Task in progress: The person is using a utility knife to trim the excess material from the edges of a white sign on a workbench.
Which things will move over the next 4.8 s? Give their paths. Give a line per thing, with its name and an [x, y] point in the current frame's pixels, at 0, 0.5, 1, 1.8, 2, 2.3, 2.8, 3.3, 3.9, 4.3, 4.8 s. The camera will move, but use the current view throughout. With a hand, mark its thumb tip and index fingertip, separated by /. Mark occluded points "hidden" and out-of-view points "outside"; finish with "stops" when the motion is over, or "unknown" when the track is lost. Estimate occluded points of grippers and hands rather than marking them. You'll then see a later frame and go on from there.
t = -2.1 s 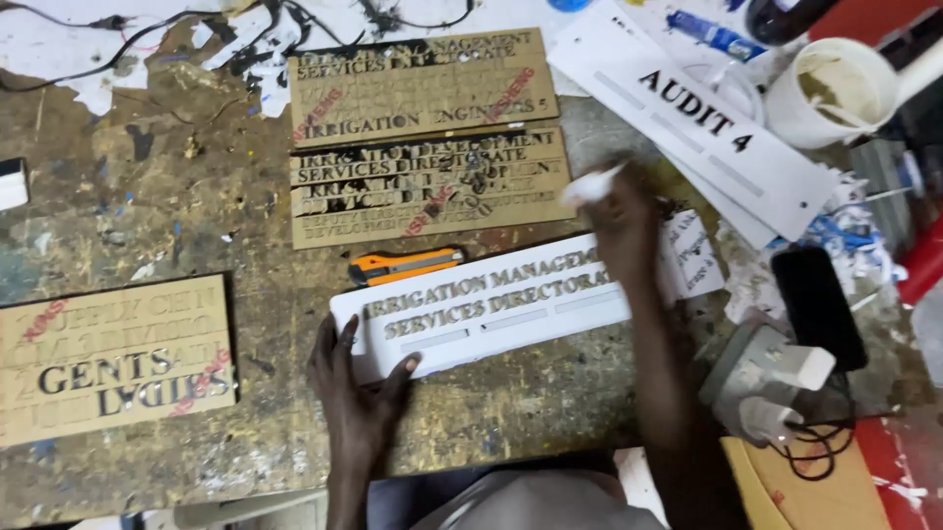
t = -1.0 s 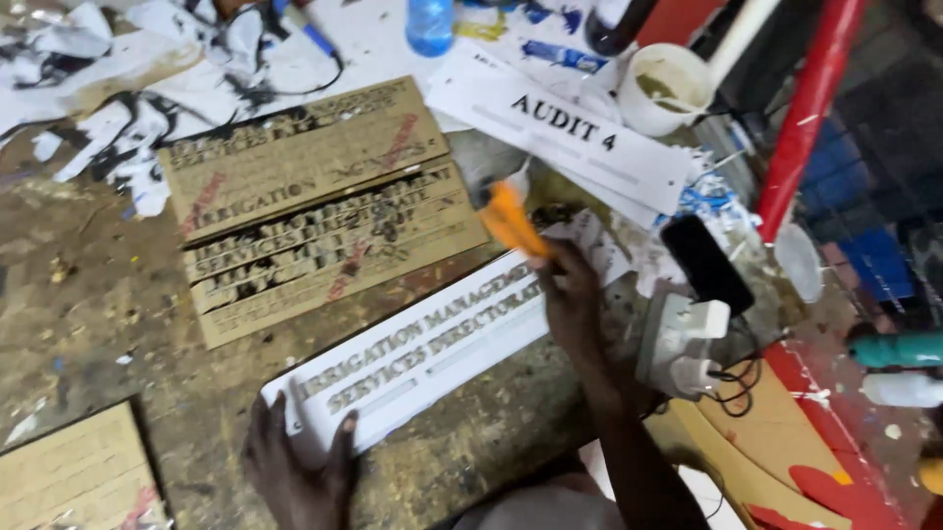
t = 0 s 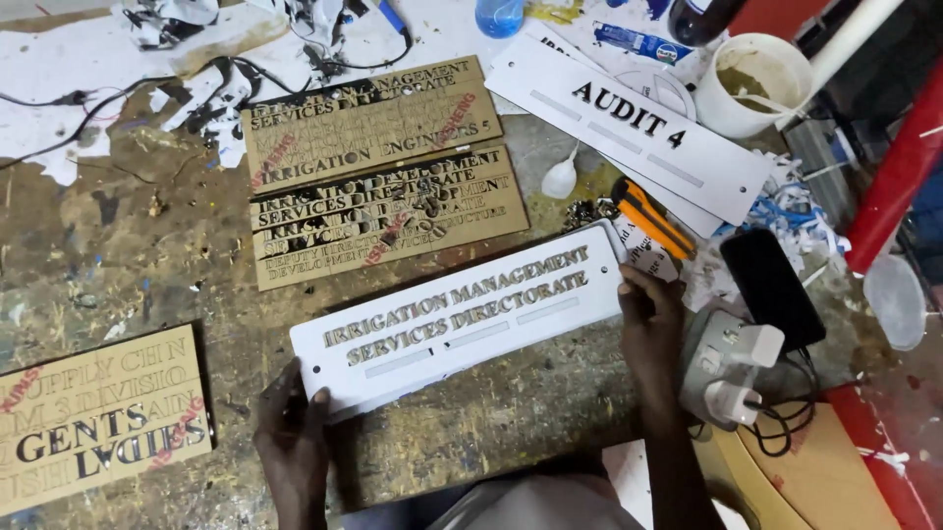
white Irrigation Management Services Directorate sign: [460, 321] [482, 258] [479, 184] [467, 171] [461, 163] stops
left hand: [324, 395]/[295, 362] [312, 333]/[270, 292] [292, 253]/[245, 202] [286, 235]/[248, 197] [284, 238]/[245, 203] [288, 236]/[252, 202] [287, 236]/[253, 201] [286, 238]/[253, 202] [293, 242]/[262, 208] stops
right hand: [624, 288]/[619, 269] [659, 235]/[676, 208] [670, 170]/[689, 134] [640, 176]/[655, 137] [634, 172]/[648, 133] [631, 170]/[644, 133] [628, 167]/[641, 127] [640, 165]/[635, 128] [648, 171]/[642, 141] stops

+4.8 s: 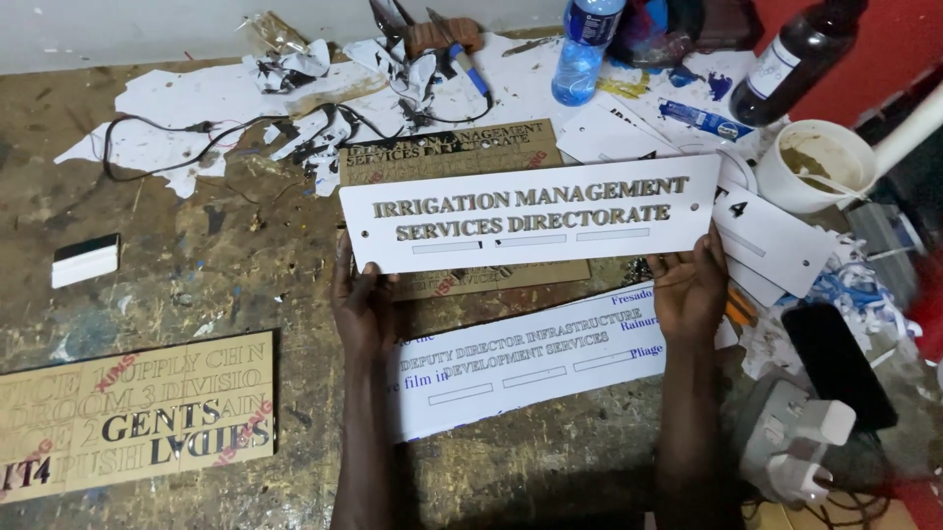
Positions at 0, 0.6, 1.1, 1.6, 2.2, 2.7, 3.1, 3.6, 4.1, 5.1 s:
white Irrigation Management Services Directorate sign: [530, 215] [525, 213] [485, 334] [506, 367] stops
left hand: [373, 270]/[347, 236] [370, 266]/[346, 232] [313, 385]/[303, 394] [364, 409]/[354, 397] [500, 430]/[481, 376] [524, 418]/[505, 364] [518, 424]/[495, 365] [478, 423]/[445, 372] [472, 424]/[448, 372] [534, 424]/[513, 356]
right hand: [709, 237]/[704, 207] [707, 238]/[705, 207] [666, 334]/[663, 304] [651, 364]/[649, 343] [537, 402]/[534, 361] [518, 404]/[516, 362] [519, 407]/[515, 363] [483, 412]/[485, 367] [480, 406]/[474, 364] [536, 387]/[531, 353]

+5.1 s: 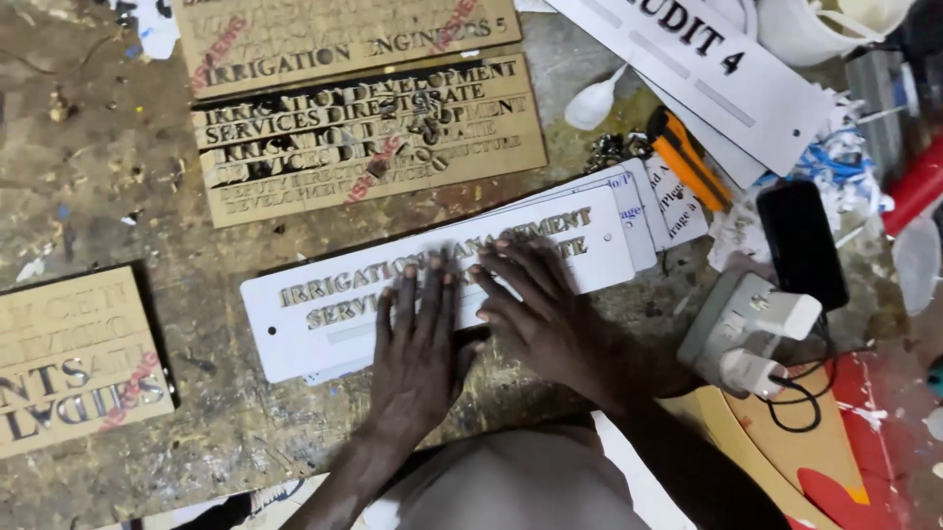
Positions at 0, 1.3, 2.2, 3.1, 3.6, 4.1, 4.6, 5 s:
left hand: [482, 345]/[453, 274] [521, 323]/[504, 264] [522, 317]/[512, 261] [553, 318]/[545, 256] [567, 303]/[563, 246] [570, 298]/[561, 252] [585, 302]/[561, 230] [577, 303]/[555, 226]
right hand: [482, 313]/[473, 274] [555, 278]/[540, 256] [556, 275]/[550, 260] [579, 272]/[565, 262] [589, 266]/[574, 258] [588, 261]/[575, 245] [591, 244]/[577, 227] [584, 245]/[570, 218]

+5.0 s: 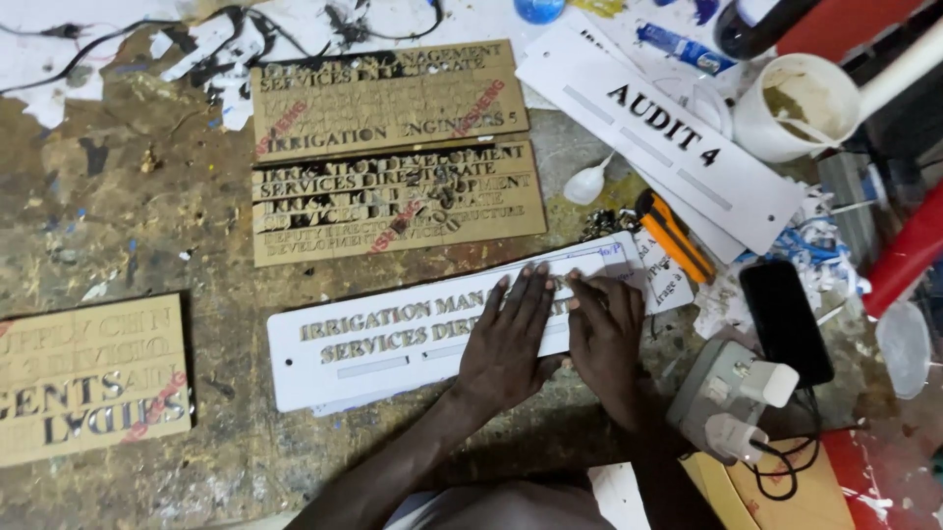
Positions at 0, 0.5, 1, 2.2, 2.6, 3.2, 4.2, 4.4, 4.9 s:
left hand: [571, 358]/[553, 285] [522, 378]/[510, 308] [459, 390]/[441, 325] [446, 384]/[379, 324] [490, 375]/[430, 312] [522, 363]/[476, 299] [420, 390]/[391, 317] [400, 376]/[359, 312] [415, 374]/[362, 311]
right hand: [579, 304]/[566, 279] [568, 303]/[565, 281] [567, 303]/[566, 285] [572, 304]/[572, 283] [571, 303]/[572, 284] [527, 332]/[527, 290] [546, 336]/[554, 284] [545, 331]/[556, 281] [523, 341]/[538, 284]

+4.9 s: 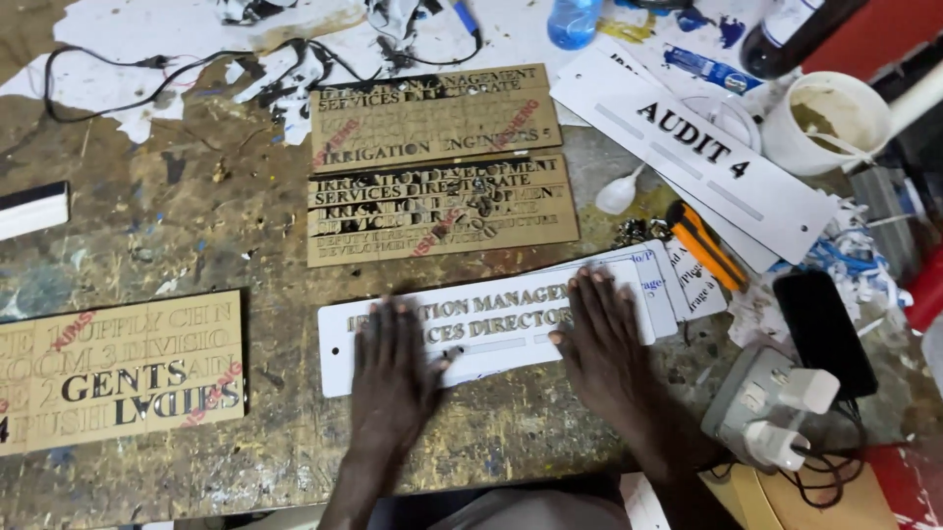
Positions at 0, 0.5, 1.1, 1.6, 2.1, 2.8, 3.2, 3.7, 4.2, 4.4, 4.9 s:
white Irrigation Management Services Directorate sign: [486, 327] [482, 326] [483, 327] [482, 326] [481, 316] [497, 291] [494, 304] [505, 289] [491, 281] [492, 281] [500, 302]
left hand: [451, 371]/[404, 307] [508, 371]/[473, 304] [512, 377]/[481, 303] [384, 365]/[337, 327] [332, 345]/[300, 327] [320, 324]/[321, 303] [329, 320]/[325, 301] [321, 311]/[335, 284] [311, 307]/[330, 292] [313, 307]/[330, 295] [330, 315]/[335, 292]
right hand: [557, 339]/[572, 284] [494, 353]/[500, 298] [512, 349]/[520, 293] [608, 322]/[629, 280] [641, 301]/[649, 277] [671, 281]/[683, 244] [669, 275]/[674, 253] [695, 276]/[689, 258] [676, 275]/[678, 245] [669, 281]/[676, 247] [675, 284]/[680, 266]

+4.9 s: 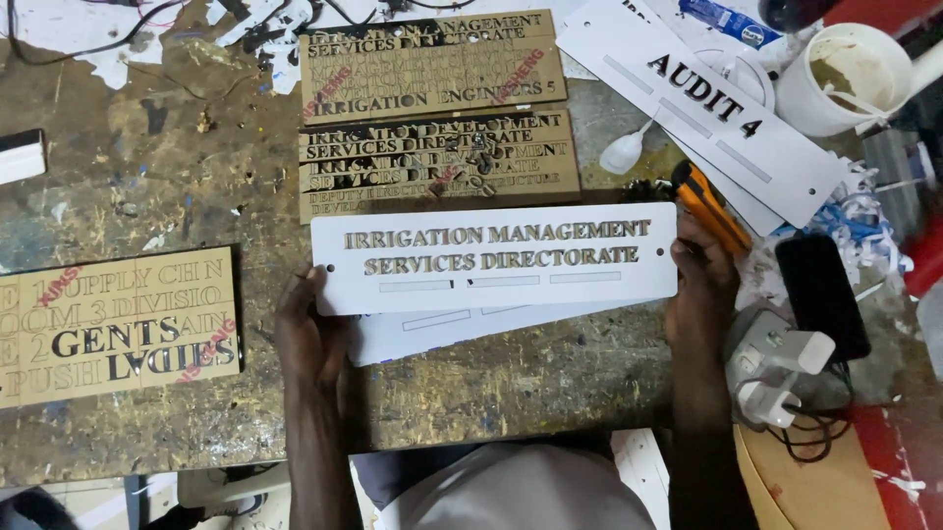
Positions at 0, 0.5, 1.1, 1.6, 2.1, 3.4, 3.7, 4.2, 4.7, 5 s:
white Irrigation Management Services Directorate sign: [497, 259] [473, 272] [485, 277] [500, 273] [494, 278] [489, 279] [489, 279] [489, 279] [485, 274] [481, 276]
orange utility knife: [712, 208] [712, 208] [695, 192] [675, 212] [666, 219] [553, 282] [554, 294] [558, 306] [635, 319] [636, 334]
left hand: [321, 270]/[326, 248] [338, 292]/[307, 264] [363, 304]/[364, 284] [509, 310]/[517, 299] [548, 329]/[555, 309] [548, 291]/[541, 250] [539, 269]/[535, 248] [531, 254]/[538, 254] [572, 305]/[580, 287] [567, 323]/[587, 288]
right hand: [675, 242]/[681, 224] [645, 265]/[637, 249] [679, 211]/[702, 172] [690, 210]/[695, 174] [657, 233]/[671, 187] [563, 310]/[567, 277] [564, 317]/[567, 285] [559, 330]/[554, 289] [639, 339]/[646, 294] [644, 347]/[645, 307]

